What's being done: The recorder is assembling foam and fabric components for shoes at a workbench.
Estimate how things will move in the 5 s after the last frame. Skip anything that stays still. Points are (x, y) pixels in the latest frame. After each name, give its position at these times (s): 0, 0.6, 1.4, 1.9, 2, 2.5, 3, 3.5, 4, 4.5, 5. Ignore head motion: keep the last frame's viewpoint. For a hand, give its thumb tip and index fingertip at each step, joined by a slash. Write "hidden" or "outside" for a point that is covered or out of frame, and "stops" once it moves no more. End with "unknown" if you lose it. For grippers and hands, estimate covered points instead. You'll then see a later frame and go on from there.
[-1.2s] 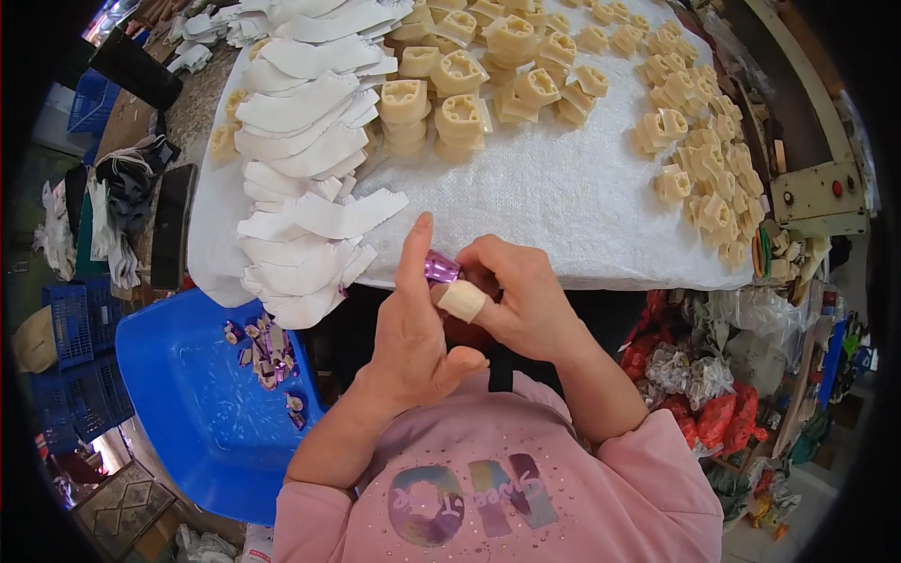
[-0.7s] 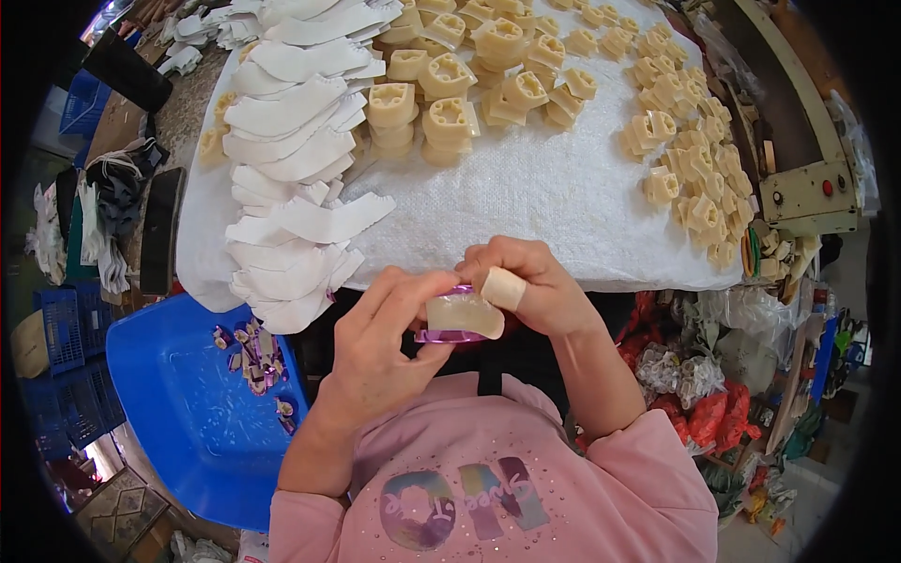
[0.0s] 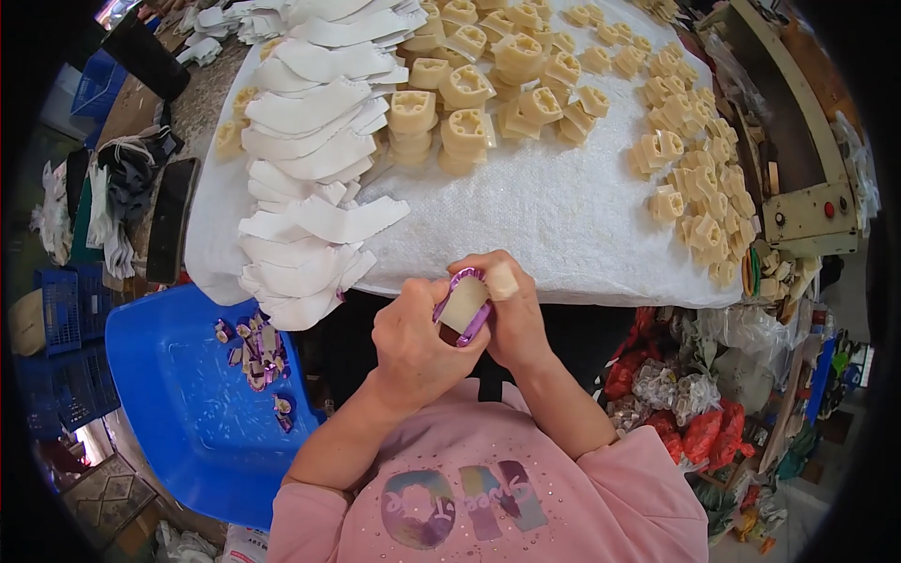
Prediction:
purple foil-wrapped heel block: (463, 305) (381, 289) (231, 359) hidden hidden hidden hidden hidden hidden hidden hidden
curved white fabric strip: (348, 222) (348, 222) (341, 222) (377, 259) (393, 266) (411, 212) (417, 183) (413, 188) (446, 196) (436, 211) (414, 266)
beige plastic heel block: (466, 129) (466, 129) (466, 129) (466, 129) (466, 129) (466, 129) (464, 135) (463, 141) (517, 161) (571, 185) (468, 290)
left hand: (480, 307)/(446, 291) (381, 306)/(392, 291) (242, 347)/(222, 336) (380, 286)/(412, 260) (381, 256)/(421, 235) (398, 212)/(436, 203) (392, 188)/(424, 163) (403, 185)/(425, 155) (424, 196)/(453, 176) (427, 208)/(455, 200) (409, 271)/(447, 246)
right hand: (481, 276)/(450, 270) (480, 266)/(443, 241) (396, 230)/(382, 203) (453, 260)/(432, 229) (467, 262)/(442, 227) (515, 176)/(506, 147) (488, 179)/(489, 139) (486, 184)/(470, 148) (520, 203)/(505, 175) (564, 199)/(574, 167) (472, 291)/(487, 275)

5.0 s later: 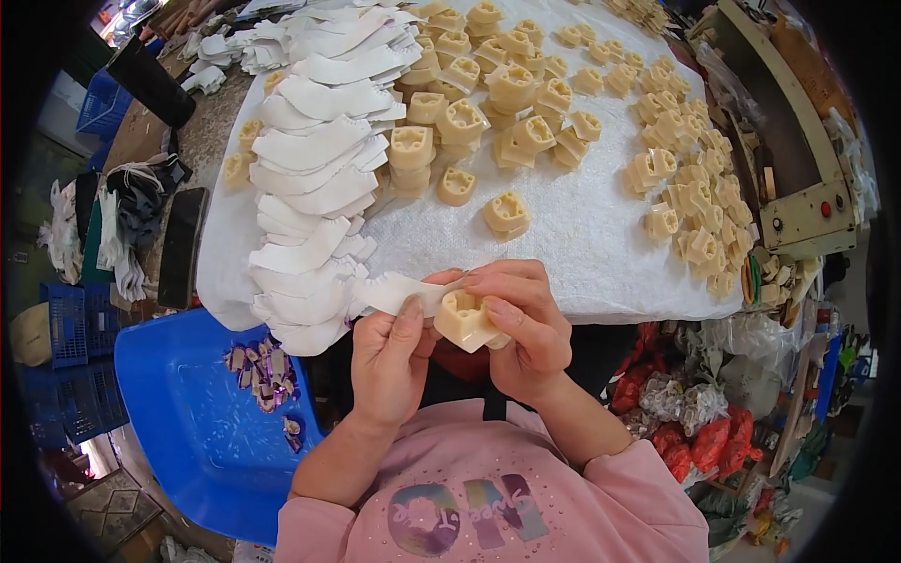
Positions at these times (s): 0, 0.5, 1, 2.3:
curved white fabric strip: (418, 296) (417, 309) (407, 302) (444, 322)
beige plastic heel block: (467, 318) (466, 318) (446, 306) (481, 345)
left hand: (413, 300)/(449, 275) (424, 318)/(450, 289) (397, 304)/(411, 288) (458, 339)/(450, 341)
right hand: (473, 317)/(485, 304) (471, 313)/(481, 300) (469, 317)/(460, 306) (465, 348)/(460, 336)

